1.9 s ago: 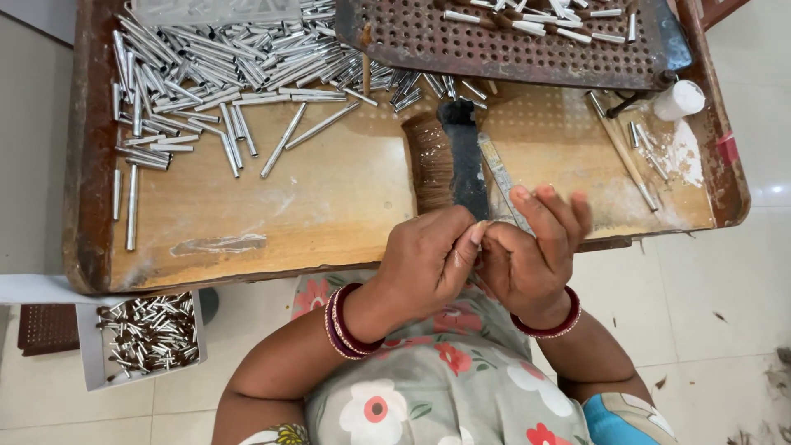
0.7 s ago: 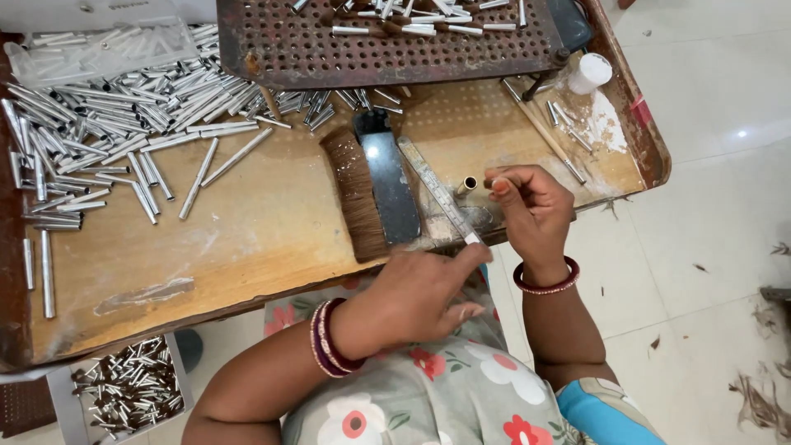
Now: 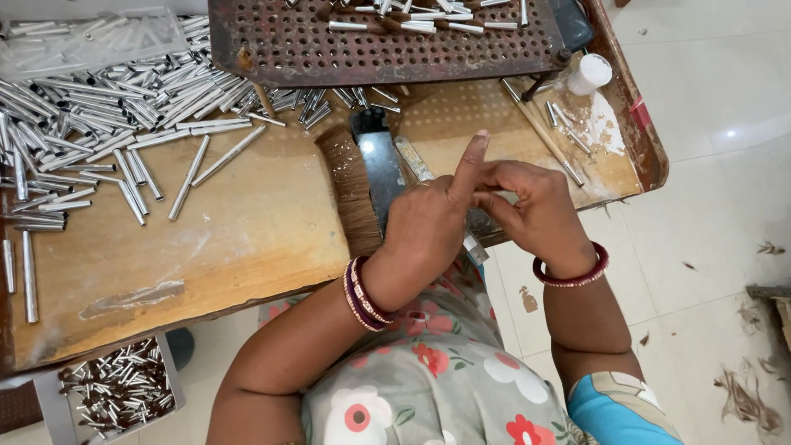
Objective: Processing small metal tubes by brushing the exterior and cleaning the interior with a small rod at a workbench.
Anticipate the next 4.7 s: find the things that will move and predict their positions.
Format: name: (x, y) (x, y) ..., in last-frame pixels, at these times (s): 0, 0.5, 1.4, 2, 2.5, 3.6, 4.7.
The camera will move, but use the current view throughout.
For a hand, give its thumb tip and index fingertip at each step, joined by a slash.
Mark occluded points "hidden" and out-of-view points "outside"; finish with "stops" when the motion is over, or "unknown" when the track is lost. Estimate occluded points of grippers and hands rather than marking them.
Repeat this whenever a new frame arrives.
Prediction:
small tuft of brown bristles: (480, 188) hidden hidden hidden (476, 225) (395, 230) (423, 239)
left hand: (456, 206)/(475, 133) (361, 219)/(334, 197) (320, 211)/(311, 212) (338, 221)/(324, 217) (455, 230)/(456, 213) (396, 238)/(393, 236) (406, 242)/(411, 246)
right hand: (478, 199)/(480, 173) (460, 194)/(480, 165) (458, 191)/(479, 181) (470, 180)/(483, 176) (506, 219)/(497, 213) (437, 225)/(442, 220) (423, 236)/(434, 231)

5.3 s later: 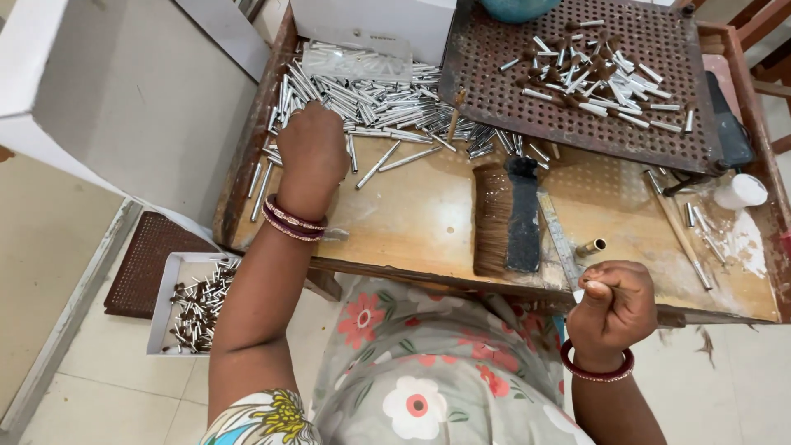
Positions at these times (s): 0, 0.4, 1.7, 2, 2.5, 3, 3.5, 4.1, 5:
thin wooden rod with metal tip: (679, 230) (679, 230) (679, 230) (679, 230) (679, 230) (679, 230) (663, 205) (558, 293) (657, 238)
small silver metal tube: hidden hidden (541, 286) (538, 291) (535, 288) (541, 293) (497, 247) (485, 236) (525, 276)
small tuft of brown bristles: (583, 286) (579, 288) (558, 292) (558, 292) (557, 292) (532, 275) (510, 259) (520, 264) (537, 274)
left hand: (328, 142)/(331, 137) (346, 145)/(345, 141) (522, 284)/(532, 272) (519, 289)/(529, 277) (520, 288)/(524, 279) (521, 291)/(530, 280) (498, 252)/(497, 245) (485, 242)/(487, 235) (534, 287)/(526, 276)
right hand: (595, 281)/(598, 279) (589, 283)/(593, 279) (563, 293)/(566, 288) (545, 301)/(557, 288) (555, 317)/(570, 277) (552, 321)/(557, 281) (664, 227)/(678, 221) (572, 294)/(585, 292) (547, 293)/(554, 270)

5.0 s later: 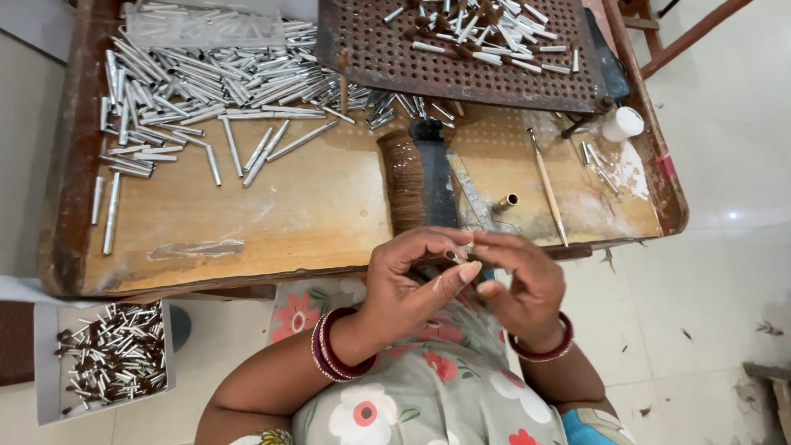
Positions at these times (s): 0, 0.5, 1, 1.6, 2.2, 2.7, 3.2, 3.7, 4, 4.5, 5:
small silver metal tube: (456, 257) (473, 282) (469, 285) (496, 297) (520, 285) (486, 290) hidden hidden hidden hidden hidden
small tuft of brown bristles: (468, 252) hidden hidden hidden (512, 269) (485, 268) hidden hidden hidden hidden hidden
small tuft of brown bristles: hidden hidden hidden hidden hidden hidden hidden hidden hidden (421, 230) (466, 246)
left hand: (466, 270)/(457, 258) (456, 266)/(460, 262) (448, 260)/(455, 265) (483, 297)/(478, 281) (475, 308)/(468, 291) (492, 288)/(479, 296) (417, 246)/(403, 189) (411, 235)/(384, 171) (393, 249)/(381, 210) (408, 247)/(405, 231) (467, 254)/(460, 257)
right hand: (481, 270)/(484, 243) (472, 296)/(475, 276) (468, 298)/(473, 284) (489, 294)/(505, 286) (529, 294)/(526, 281) (488, 310)/(493, 306) (498, 109)/(515, 94) (436, 240)/(442, 226) (414, 239)/(417, 232) (437, 226)/(441, 220) (467, 263)/(480, 245)

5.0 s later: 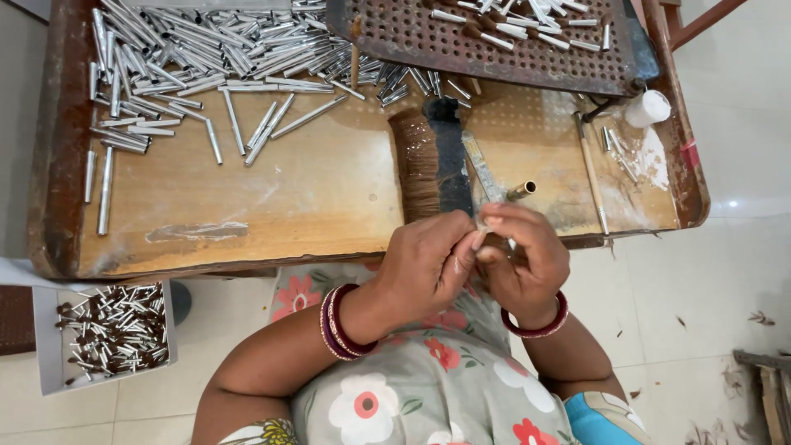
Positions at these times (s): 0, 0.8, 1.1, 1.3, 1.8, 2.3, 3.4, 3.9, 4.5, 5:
small tuft of brown bristles: (480, 229) (528, 197) (530, 193) hidden hidden hidden (525, 229) (514, 233) (552, 231) (547, 238)
left hand: (482, 236)/(473, 240) (510, 202)/(536, 147) (507, 205)/(535, 150) (505, 192)/(513, 132) (397, 171)/(383, 176) (397, 174)/(386, 174) (515, 222)/(508, 232) (512, 234)/(504, 242) (257, 84)/(264, 87) (273, 104)/(261, 98)
right hand: (479, 245)/(493, 228) (537, 187)/(535, 188) (526, 204)/(536, 178) (504, 242)/(548, 171) (510, 194)/(531, 184) (510, 189)/(531, 186) (546, 234)/(537, 223) (510, 234)/(518, 232) (569, 232)/(567, 226) (557, 235)/(559, 232)

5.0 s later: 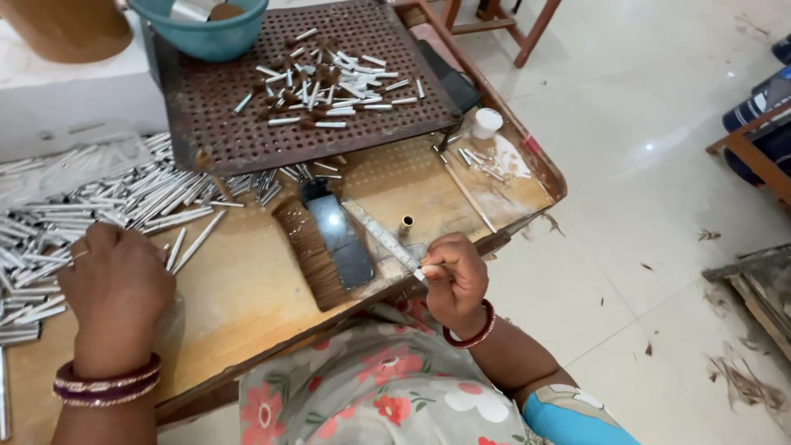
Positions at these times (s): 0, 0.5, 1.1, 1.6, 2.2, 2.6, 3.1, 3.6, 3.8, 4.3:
small silver metal tube: hidden (264, 261) (397, 302) (381, 290) (376, 297) (376, 302) (369, 302) (372, 306) (376, 306) (357, 285)
small tuft of brown bristles: (423, 269) (409, 279) (418, 288) (400, 290) (391, 292) (391, 292) (391, 292) hidden hidden hidden
left hand: (154, 254)/(141, 254) (264, 268)/(273, 259) (390, 302)/(392, 297) (373, 299)/(371, 288) (359, 306)/(359, 292) (365, 307)/(361, 295) (363, 307)/(358, 298) (367, 314)/(365, 301) (361, 309)/(362, 298) (357, 293)/(356, 281)
right hand: (426, 265)/(432, 259) (412, 281)/(416, 272) (426, 287)/(425, 279) (413, 286)/(410, 280) (397, 290)/(395, 283) (384, 311)/(386, 287) (397, 326)/(393, 268) (396, 341)/(383, 283) (382, 305)/(386, 291) (374, 291)/(376, 280)

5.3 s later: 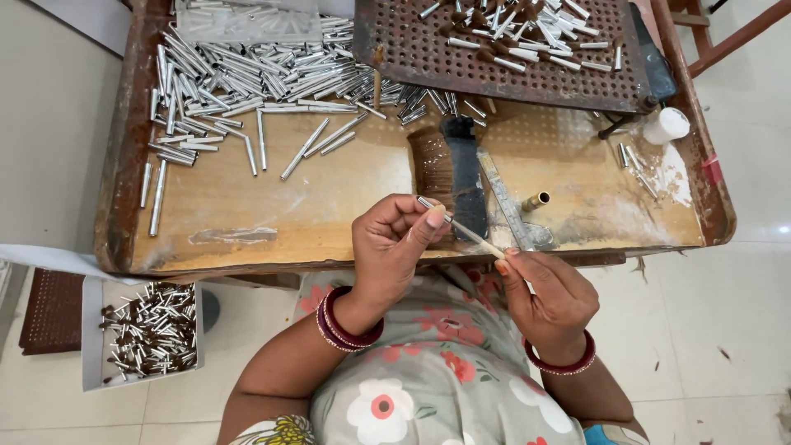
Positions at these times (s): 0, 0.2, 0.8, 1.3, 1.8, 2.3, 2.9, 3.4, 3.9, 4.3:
thin wooden rod with metal tip: (499, 253) (496, 253) (548, 205) stops
small silver metal tube: (433, 209) (440, 212) (496, 269) (494, 276) (516, 282) (562, 256) (533, 282) (502, 281) hidden hidden
small tuft of brown bristles: hidden hidden hidden hidden hidden (557, 238) (525, 266) (500, 267) hidden hidden
left hand: (433, 215)/(433, 211) (440, 220)/(437, 219) (498, 274)/(490, 256) (468, 254)/(475, 256) (502, 287)/(504, 285) (497, 300)/(492, 282) (489, 301)/(482, 286) (508, 289)/(501, 291) (405, 208)/(387, 169) (435, 244)/(427, 168)
right hand: (504, 258)/(514, 251) (499, 260)/(510, 251) (492, 275)/(500, 258) (495, 289)/(502, 272) (486, 292)/(501, 291) (554, 270)/(568, 266) (543, 290)/(542, 282) (504, 301)/(510, 292) (545, 91)/(563, 72) (557, 229)/(567, 220)

